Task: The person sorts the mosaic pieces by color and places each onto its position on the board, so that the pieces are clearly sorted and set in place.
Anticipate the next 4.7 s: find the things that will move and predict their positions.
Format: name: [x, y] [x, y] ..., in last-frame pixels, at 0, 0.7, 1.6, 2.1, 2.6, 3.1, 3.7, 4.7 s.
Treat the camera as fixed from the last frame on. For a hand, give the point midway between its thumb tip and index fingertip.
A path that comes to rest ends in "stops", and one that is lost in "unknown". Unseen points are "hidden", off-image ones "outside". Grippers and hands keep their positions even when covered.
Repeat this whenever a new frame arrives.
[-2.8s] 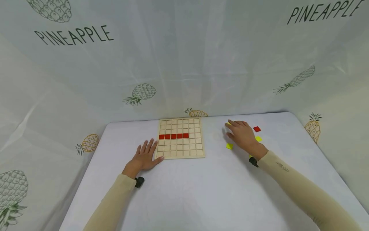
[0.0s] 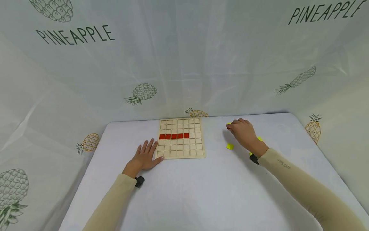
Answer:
red square mosaic tile: [229, 128] [202, 135] [191, 136] stops
right hand: [232, 129] [203, 136] [191, 138] [191, 137] [196, 138] [201, 138] [228, 131] [244, 127]

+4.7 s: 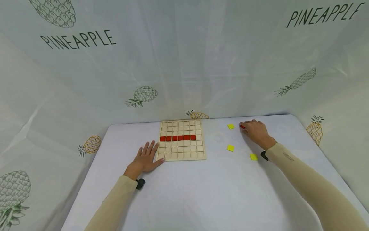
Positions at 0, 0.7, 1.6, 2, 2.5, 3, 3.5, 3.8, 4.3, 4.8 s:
red square mosaic tile: [243, 127] [241, 128] [222, 131] [210, 135] [200, 137] stops
right hand: [245, 128] [244, 129] [224, 132] [211, 137] [200, 139] [198, 139] [198, 139] [198, 139] [200, 140] [208, 144]

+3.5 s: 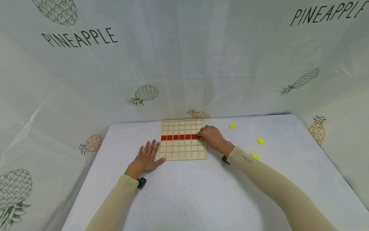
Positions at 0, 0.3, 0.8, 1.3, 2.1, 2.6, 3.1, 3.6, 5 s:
yellow square mosaic tile: [232, 148] [232, 148] [232, 148] [232, 148] [232, 148] [231, 148] [229, 149] [217, 142] [171, 141]
right hand: [200, 138] [200, 138] [201, 140] [209, 143] [231, 146] [233, 150] [233, 151] [220, 145] [170, 144]

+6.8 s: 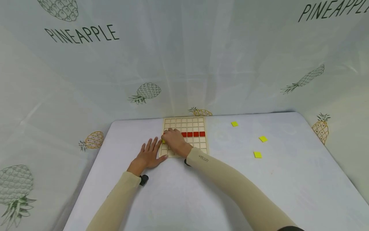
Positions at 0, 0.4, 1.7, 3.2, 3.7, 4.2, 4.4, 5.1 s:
yellow square mosaic tile: [258, 155] [258, 155] [258, 155] [258, 155] [258, 155] [253, 154] [244, 151] [203, 139]
right hand: [164, 141] [164, 142] [178, 146] [256, 152] [260, 158] [256, 156] [248, 153] [206, 143]

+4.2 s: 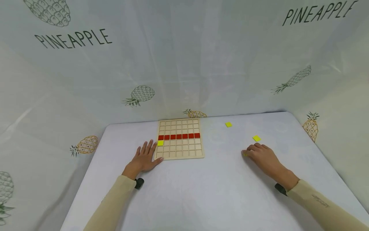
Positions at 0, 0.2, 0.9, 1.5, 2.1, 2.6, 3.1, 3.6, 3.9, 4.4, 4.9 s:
yellow square mosaic tile: [246, 154] [238, 151] [197, 141] [175, 140] [168, 141] stops
right hand: [249, 156] [241, 153] [200, 144] [176, 143] [167, 143] [166, 143] [166, 144] [167, 147] [174, 146] [197, 140] [222, 140]

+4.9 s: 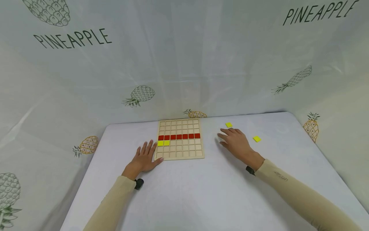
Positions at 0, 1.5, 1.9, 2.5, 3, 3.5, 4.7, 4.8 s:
yellow square mosaic tile: [257, 139] [255, 139] [250, 140] [222, 135] [197, 137] [180, 138] [171, 142] [171, 142]
right hand: [222, 140] [258, 142] [254, 141] [225, 137] [200, 140] [182, 142] [172, 144] [172, 144]

